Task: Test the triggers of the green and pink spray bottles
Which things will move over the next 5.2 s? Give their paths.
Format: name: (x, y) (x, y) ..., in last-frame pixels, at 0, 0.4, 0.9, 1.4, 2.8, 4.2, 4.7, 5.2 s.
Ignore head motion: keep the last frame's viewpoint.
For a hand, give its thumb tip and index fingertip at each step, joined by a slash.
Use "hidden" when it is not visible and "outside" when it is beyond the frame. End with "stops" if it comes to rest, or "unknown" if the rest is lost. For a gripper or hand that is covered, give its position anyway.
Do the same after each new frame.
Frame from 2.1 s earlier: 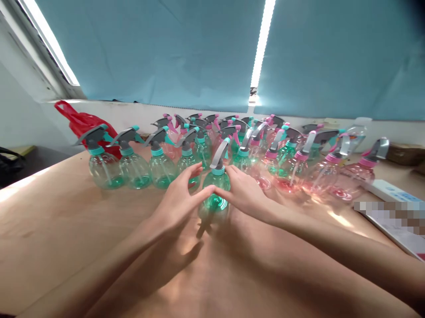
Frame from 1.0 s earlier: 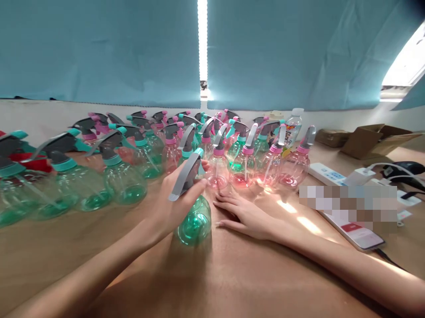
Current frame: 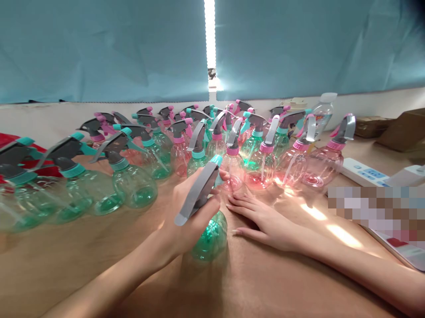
left hand: (218, 198)/(227, 183) (214, 198)/(220, 197) (219, 198)/(227, 179) (219, 198)/(226, 183) (215, 200)/(225, 182) (215, 196)/(221, 182) (214, 197)/(221, 184) (215, 197)/(217, 191)

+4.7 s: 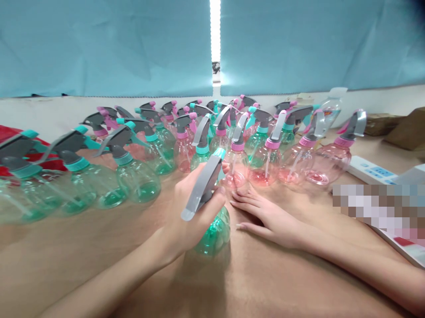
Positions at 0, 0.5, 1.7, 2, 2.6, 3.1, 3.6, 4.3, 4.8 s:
left hand: (219, 192)/(226, 179) (220, 192)/(222, 185) (220, 194)/(225, 183) (219, 191)/(223, 192) (221, 195)/(219, 194) (222, 193)/(230, 180) (225, 194)/(230, 180) (224, 194)/(223, 189) (223, 194)/(228, 184)

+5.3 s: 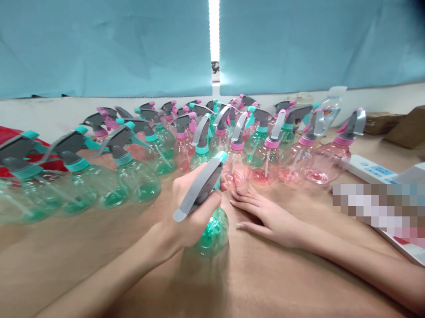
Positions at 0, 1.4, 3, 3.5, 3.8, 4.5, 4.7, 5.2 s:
green spray bottle with grey trigger head: hidden (211, 216) (209, 218) (210, 217) (210, 218) (205, 222) (200, 222) (163, 205)
right hand: (239, 229)/(229, 203) (239, 229)/(230, 203) (239, 228)/(229, 203) (239, 229)/(230, 203) (239, 228)/(229, 203) (225, 240)/(219, 201) (202, 241)/(209, 213) (159, 217)/(167, 190)

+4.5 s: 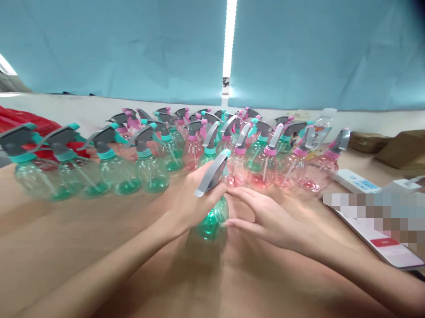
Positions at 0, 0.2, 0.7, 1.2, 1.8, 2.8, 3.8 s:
green spray bottle with grey trigger head: (211, 206) (206, 206) (176, 193) (180, 171) (180, 167) stops
green spray bottle with grey trigger head: (208, 159) (208, 159) (208, 159) (208, 159) (208, 159) (208, 167) (218, 229)
left hand: (221, 183)/(220, 185) (219, 180)/(216, 184) (167, 192)/(163, 176) (156, 211)/(160, 208) (161, 213)/(166, 212) (196, 204)/(196, 200) (235, 200)/(232, 184)
right hand: (225, 224)/(222, 193) (206, 223)/(213, 202) (171, 202)/(178, 181) (173, 178)/(186, 160) (177, 175)/(186, 159) (203, 161)/(212, 158) (210, 258)/(213, 213)

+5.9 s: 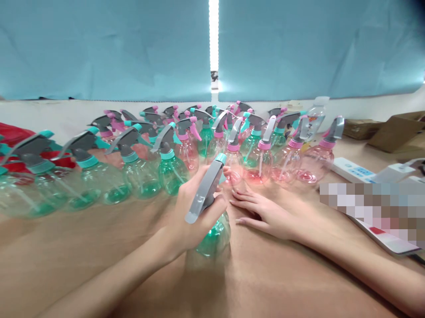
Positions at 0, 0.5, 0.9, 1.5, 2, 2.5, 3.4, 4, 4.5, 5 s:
left hand: (222, 195)/(227, 182) (224, 195)/(231, 179) (225, 193)/(229, 182) (223, 193)/(229, 182) (223, 196)/(229, 185) (221, 200)/(220, 195) (223, 194)/(227, 180) (224, 195)/(231, 175) (224, 195)/(232, 175) (225, 193)/(234, 175)
right hand: (239, 224)/(228, 202) (239, 223)/(228, 203) (239, 217)/(230, 200) stops

